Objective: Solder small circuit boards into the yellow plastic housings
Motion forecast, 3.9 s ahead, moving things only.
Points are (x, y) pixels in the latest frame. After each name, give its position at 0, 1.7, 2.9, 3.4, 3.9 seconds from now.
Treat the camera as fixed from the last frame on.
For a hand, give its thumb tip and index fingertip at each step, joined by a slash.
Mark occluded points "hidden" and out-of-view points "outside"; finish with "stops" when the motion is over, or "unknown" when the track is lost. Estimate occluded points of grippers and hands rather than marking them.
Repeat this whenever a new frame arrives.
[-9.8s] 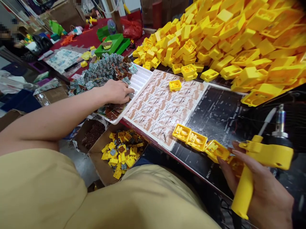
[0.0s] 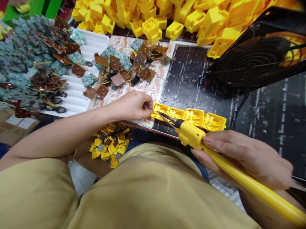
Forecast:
yellow soldering gun: (192, 135) (206, 129) (197, 128) (215, 118) (235, 106)
left hand: (147, 112)/(149, 113) (149, 107)/(150, 108) (153, 106)/(152, 107) (156, 109)/(160, 94) (133, 81)/(129, 82)
right hand: (198, 150)/(202, 144) (210, 142)/(224, 125) (205, 142)/(210, 144) unknown

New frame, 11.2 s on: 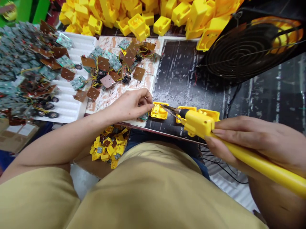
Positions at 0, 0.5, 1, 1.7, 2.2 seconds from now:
yellow soldering gun: hidden (209, 123) (210, 129) (206, 133) (194, 134)
left hand: (152, 108)/(150, 105) (149, 109)/(151, 107) (149, 111)/(152, 108) (147, 110)/(147, 112) (148, 111)/(149, 113)

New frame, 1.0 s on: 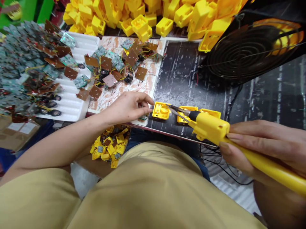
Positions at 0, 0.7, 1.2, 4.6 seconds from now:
yellow soldering gun: (210, 128) (207, 131) (195, 133) (201, 126)
left hand: (150, 111)/(153, 107) (148, 110)/(148, 112) (149, 110)/(150, 113) (151, 106)/(153, 106)
right hand: (216, 145)/(220, 142) (213, 146)/(218, 144) (206, 149)/(210, 148) (207, 135)/(209, 119)

